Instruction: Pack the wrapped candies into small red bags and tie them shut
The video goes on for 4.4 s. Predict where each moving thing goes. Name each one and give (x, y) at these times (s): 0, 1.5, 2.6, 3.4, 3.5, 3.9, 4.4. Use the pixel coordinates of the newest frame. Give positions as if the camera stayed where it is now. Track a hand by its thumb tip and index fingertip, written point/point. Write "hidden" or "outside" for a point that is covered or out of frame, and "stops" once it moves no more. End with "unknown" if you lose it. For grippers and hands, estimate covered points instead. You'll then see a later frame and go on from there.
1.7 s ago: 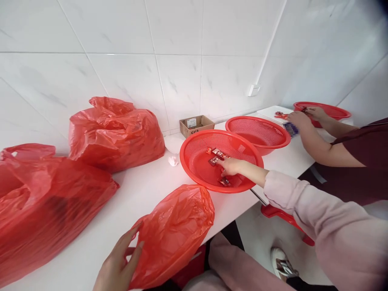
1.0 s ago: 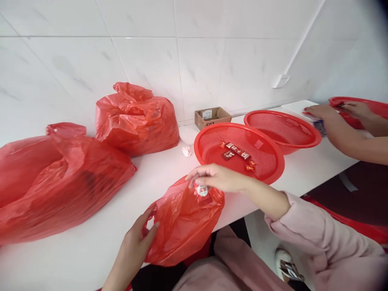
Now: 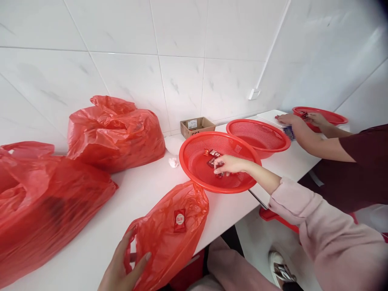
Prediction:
dark brown wrapped candy: (219, 173) (165, 249) stops
pair of red candies with gold lettering: hidden (217, 175) (170, 219) (166, 223) stops
red candy with gold lettering: (206, 152) (206, 152) (206, 152) (206, 152) (206, 152) (208, 152) (201, 172)
dark red candy with white print: (212, 162) (212, 162) (212, 162) (212, 162) (212, 162) (209, 154) (207, 145)
left hand: (150, 245)/(138, 226) (142, 244)/(138, 220) (141, 246)/(135, 222) (139, 243)/(133, 223) (138, 242)/(132, 224) (139, 241)/(131, 225) (136, 240)/(130, 224)
right hand: (215, 175)/(216, 173) (220, 165)/(218, 168) (174, 221)/(166, 221) (210, 156)/(202, 152) (215, 159)/(207, 154) (208, 156)/(207, 152) (204, 150)/(204, 150)

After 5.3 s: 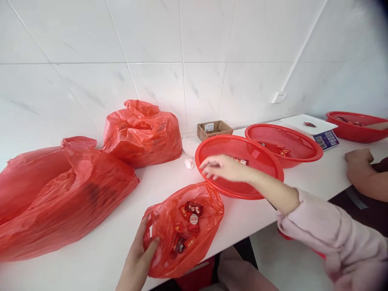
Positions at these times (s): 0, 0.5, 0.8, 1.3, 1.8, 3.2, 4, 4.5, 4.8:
long red and white snack packet: (241, 161) (229, 158) (218, 155) (190, 187) (186, 220) (193, 213) hidden hidden hidden
left hand: (157, 228)/(149, 213) (155, 227)/(147, 213) (155, 229)/(147, 215) (156, 233)/(149, 215) (153, 232)/(145, 214) (149, 247)/(150, 217) (153, 247)/(148, 214) (150, 245)/(147, 214) (140, 244)/(148, 230)
right hand: (206, 170)/(201, 169) (231, 164)/(230, 163) (223, 160)/(212, 158) (197, 187)/(187, 186) (194, 208)/(183, 205) (202, 210)/(190, 205) (204, 214)/(192, 206) (192, 228)/(181, 222) (205, 222)/(192, 213)

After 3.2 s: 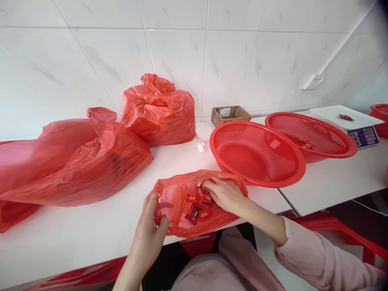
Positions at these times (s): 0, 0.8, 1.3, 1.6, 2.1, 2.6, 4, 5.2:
small red plastic bag: (194, 205) (194, 203) (193, 204) (190, 201) (166, 204) (165, 209) (183, 188) (185, 207)
long red and white snack packet: (204, 191) hidden hidden hidden (189, 193) hidden hidden hidden
left hand: (163, 212)/(164, 188) (167, 213)/(163, 185) (164, 210)/(162, 185) (156, 208)/(163, 199) unknown
right hand: (212, 189)/(201, 184) (213, 193)/(201, 185) (201, 203)/(191, 197) (214, 199)/(202, 190) (237, 182)/(241, 186) (239, 139)/(241, 144) (184, 164)/(174, 161) (194, 195)/(193, 185)

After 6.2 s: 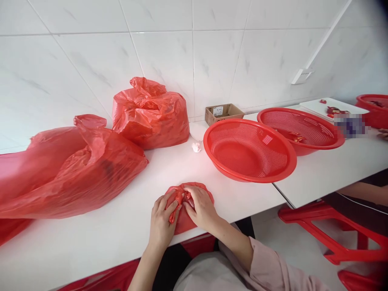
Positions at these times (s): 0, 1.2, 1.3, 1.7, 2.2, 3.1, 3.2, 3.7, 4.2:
small red plastic bag: (187, 207) (195, 219) (192, 221) (182, 216) (176, 206) (180, 207) (180, 207) (177, 210) (181, 218)
left hand: (175, 207)/(182, 198) (189, 199)/(189, 198) (186, 194)/(187, 199) (177, 184)/(183, 183) (175, 195)/(178, 192) (174, 196)/(169, 196) (172, 195)/(168, 196) (166, 193)/(163, 189) (169, 201)/(172, 200)
right hand: (187, 203)/(183, 191) (167, 190)/(150, 187) (166, 187)/(153, 179) (183, 179)/(177, 180) (192, 196)/(187, 193) (185, 200)/(183, 206) (184, 203)/(183, 206) (178, 211)/(173, 200) (177, 203)/(177, 203)

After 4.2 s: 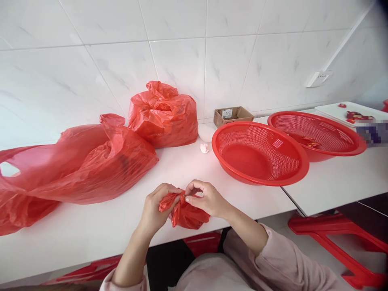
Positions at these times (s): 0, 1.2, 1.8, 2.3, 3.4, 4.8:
left hand: (178, 196)/(180, 194) (167, 195)/(167, 194) (173, 192)/(178, 192) (170, 192)/(168, 175) unknown
right hand: (185, 198)/(185, 197) (197, 211)/(188, 207) (175, 203)/(171, 205) (181, 207)/(177, 189) (193, 203)/(191, 183) (189, 203)/(187, 202)

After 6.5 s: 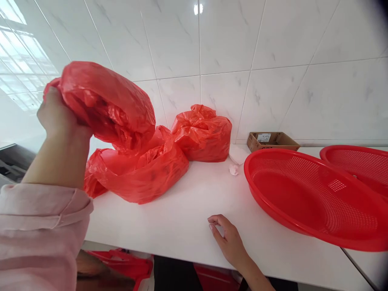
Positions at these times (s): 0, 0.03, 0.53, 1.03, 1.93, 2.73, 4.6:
red bag stuffed with plastic bags: (106, 105) (104, 103) (122, 135) (137, 163) (137, 158) (120, 157) hidden
small crumpled red plastic bag: hidden hidden hidden hidden (175, 153) (211, 178) (199, 183)
right hand: (212, 224)/(208, 223) (212, 224)/(208, 223) (164, 172)/(160, 171) (152, 174)/(150, 159) (193, 134)/(190, 133) (229, 161)/(231, 160) unknown

